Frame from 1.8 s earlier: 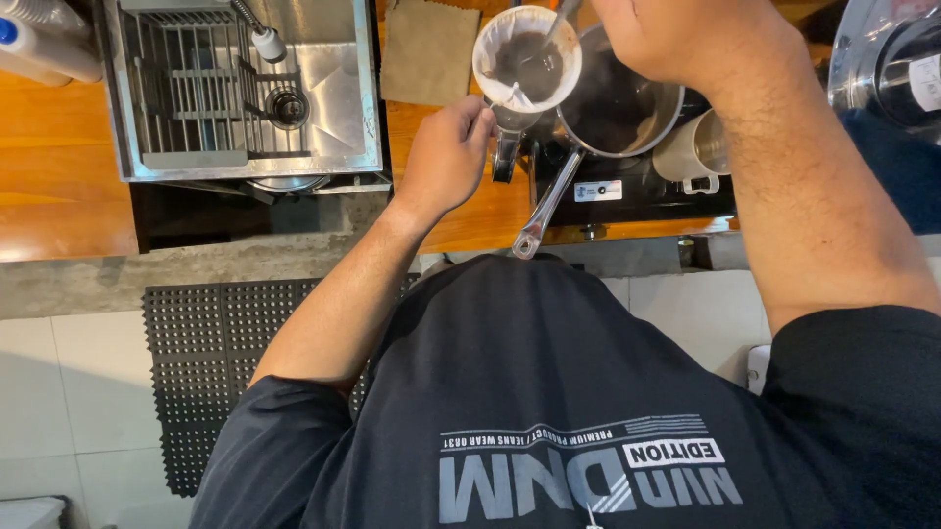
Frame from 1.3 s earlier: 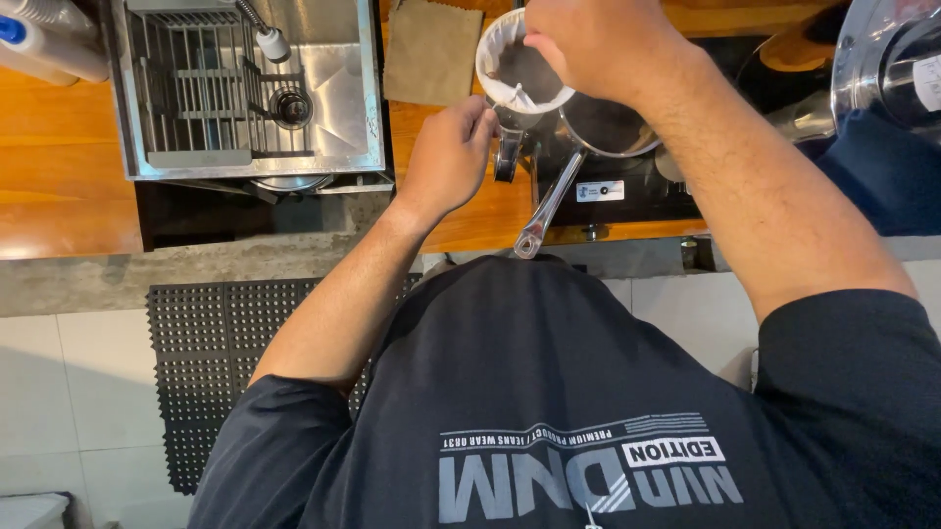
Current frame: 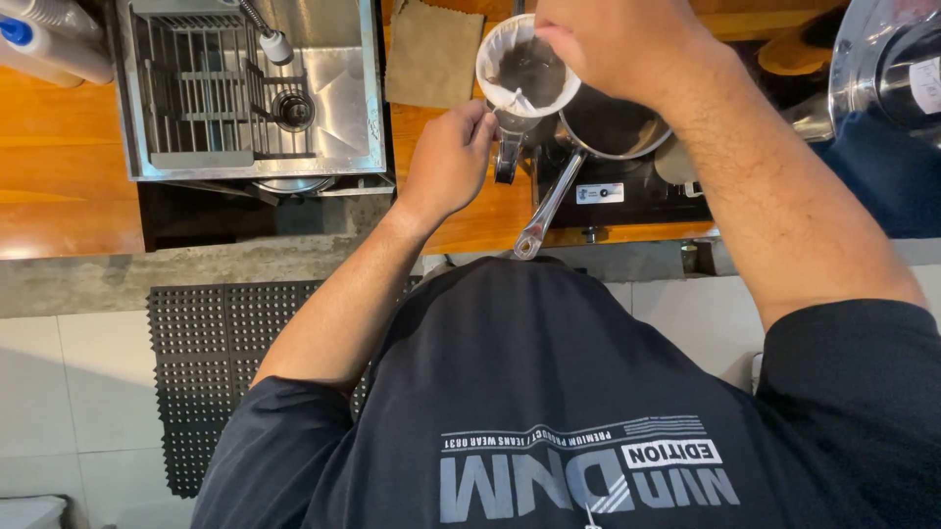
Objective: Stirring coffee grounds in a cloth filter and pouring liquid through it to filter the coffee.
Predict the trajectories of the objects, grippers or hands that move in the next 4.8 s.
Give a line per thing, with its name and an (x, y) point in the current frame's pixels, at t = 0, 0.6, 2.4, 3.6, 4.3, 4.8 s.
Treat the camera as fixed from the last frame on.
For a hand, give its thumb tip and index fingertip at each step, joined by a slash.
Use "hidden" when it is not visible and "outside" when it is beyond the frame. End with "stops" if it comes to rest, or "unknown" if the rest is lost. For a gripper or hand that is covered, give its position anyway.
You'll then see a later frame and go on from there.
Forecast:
right hand: (539, 34)/(573, 40) (525, 74)/(536, 78) (539, 28)/(565, 32) (536, 40)/(550, 49) unknown

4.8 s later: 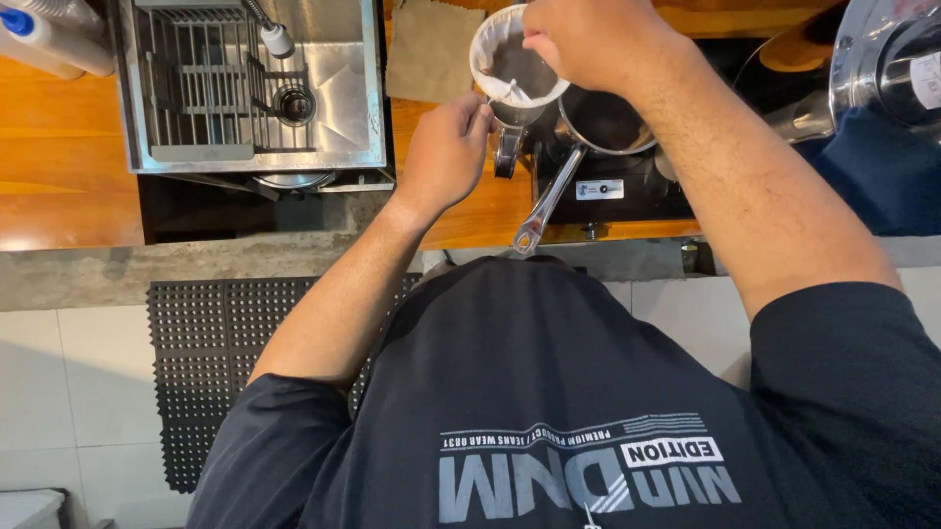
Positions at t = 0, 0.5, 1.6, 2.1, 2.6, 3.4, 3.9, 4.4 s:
right hand: (527, 41)/(552, 45) (526, 30)/(552, 31) (522, 30)/(547, 38) (525, 33)/(552, 40) (523, 27)/(556, 44) (525, 10)/(542, 18) (526, 18)/(540, 24) (530, 21)/(550, 33)

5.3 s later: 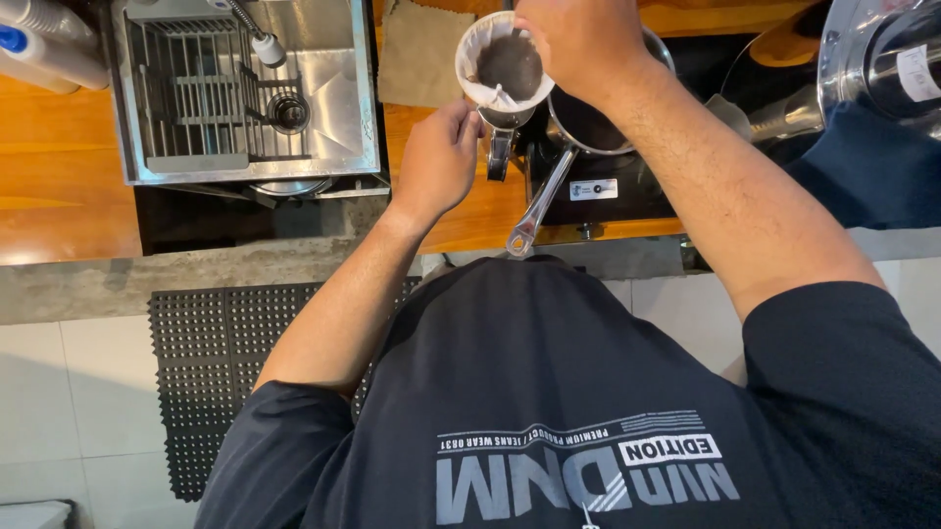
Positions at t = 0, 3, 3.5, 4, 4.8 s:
white cloth coffee filter with wire handle: (504, 62) (508, 53) (511, 52) (508, 74) (509, 90)
metal spoon: hidden hidden hidden (530, 46) (581, 107)

